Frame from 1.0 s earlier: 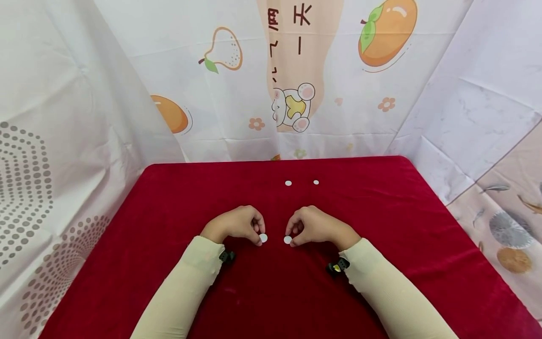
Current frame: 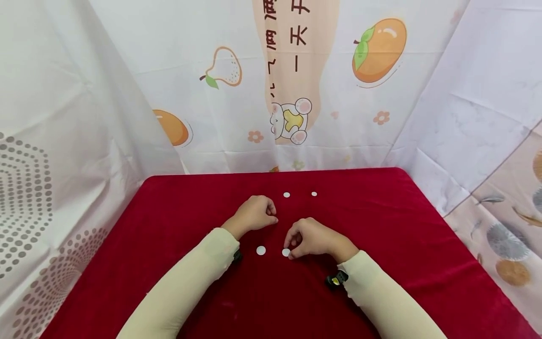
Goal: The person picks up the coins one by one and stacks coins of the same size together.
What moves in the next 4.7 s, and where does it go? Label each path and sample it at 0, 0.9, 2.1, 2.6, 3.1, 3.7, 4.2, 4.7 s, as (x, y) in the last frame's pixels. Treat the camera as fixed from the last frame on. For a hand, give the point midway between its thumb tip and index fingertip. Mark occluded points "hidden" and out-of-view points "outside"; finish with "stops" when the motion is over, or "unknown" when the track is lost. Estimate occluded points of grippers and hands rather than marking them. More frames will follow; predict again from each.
left hand: (273, 220) (284, 196) (287, 195) (287, 196) (285, 197) (285, 198) (283, 198) (277, 198)

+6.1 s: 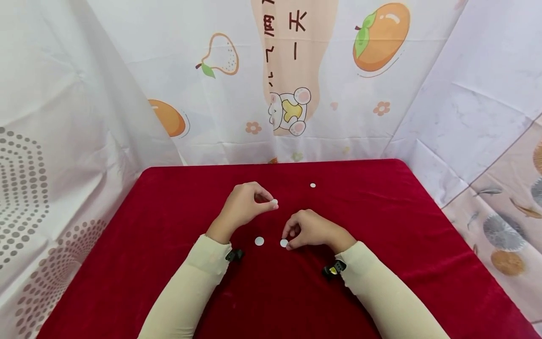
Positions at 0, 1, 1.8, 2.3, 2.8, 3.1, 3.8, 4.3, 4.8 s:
larger white round coin: (275, 202) (277, 223) (280, 237) (281, 241) stops
left hand: (273, 204) (275, 226) (278, 241) (278, 246) stops

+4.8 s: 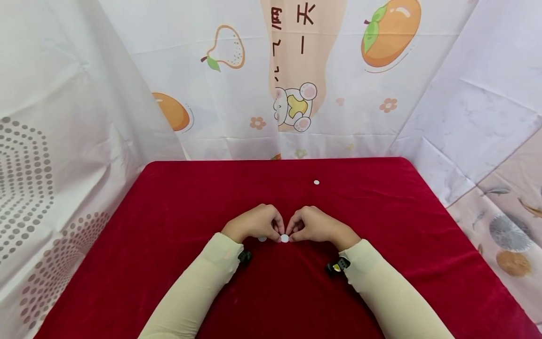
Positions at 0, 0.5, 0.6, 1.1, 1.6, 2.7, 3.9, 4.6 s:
right hand: (287, 239) (287, 239) (287, 239) (288, 239) (289, 239) (309, 220) (331, 221) (332, 222)

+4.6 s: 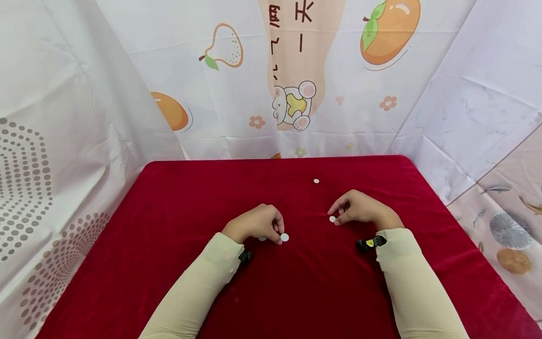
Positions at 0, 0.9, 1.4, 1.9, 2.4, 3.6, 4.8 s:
small white round coin: (332, 218) (333, 218) (332, 218) (332, 219) (331, 219) (322, 223) (316, 231)
right hand: (332, 221) (332, 220) (333, 221) (333, 221) (333, 221) (323, 228) (316, 236)

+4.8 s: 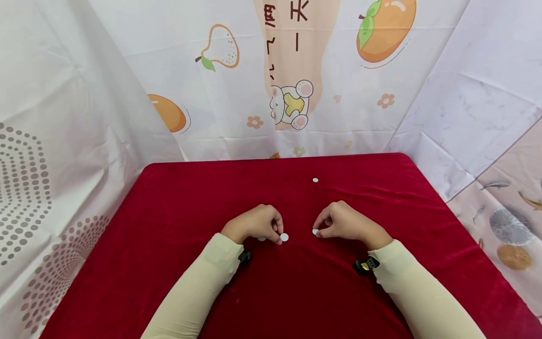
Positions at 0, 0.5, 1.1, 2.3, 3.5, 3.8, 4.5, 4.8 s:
left hand: (278, 242) (277, 242) (278, 242) (278, 242) (281, 234) (284, 226) (298, 209) (298, 201)

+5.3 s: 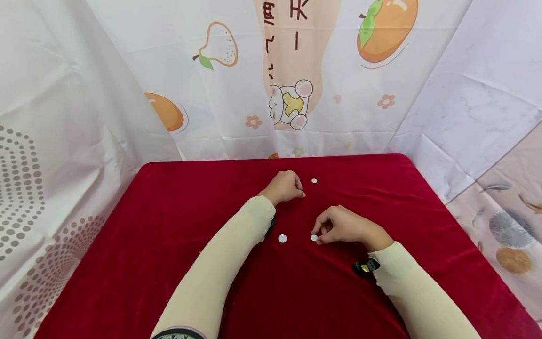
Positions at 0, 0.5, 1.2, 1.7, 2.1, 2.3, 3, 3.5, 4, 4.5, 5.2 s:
left hand: (301, 196) (304, 194) (310, 185) (316, 181) (314, 182) (313, 182) (311, 185) (312, 185) (312, 185) (317, 188) (314, 195)

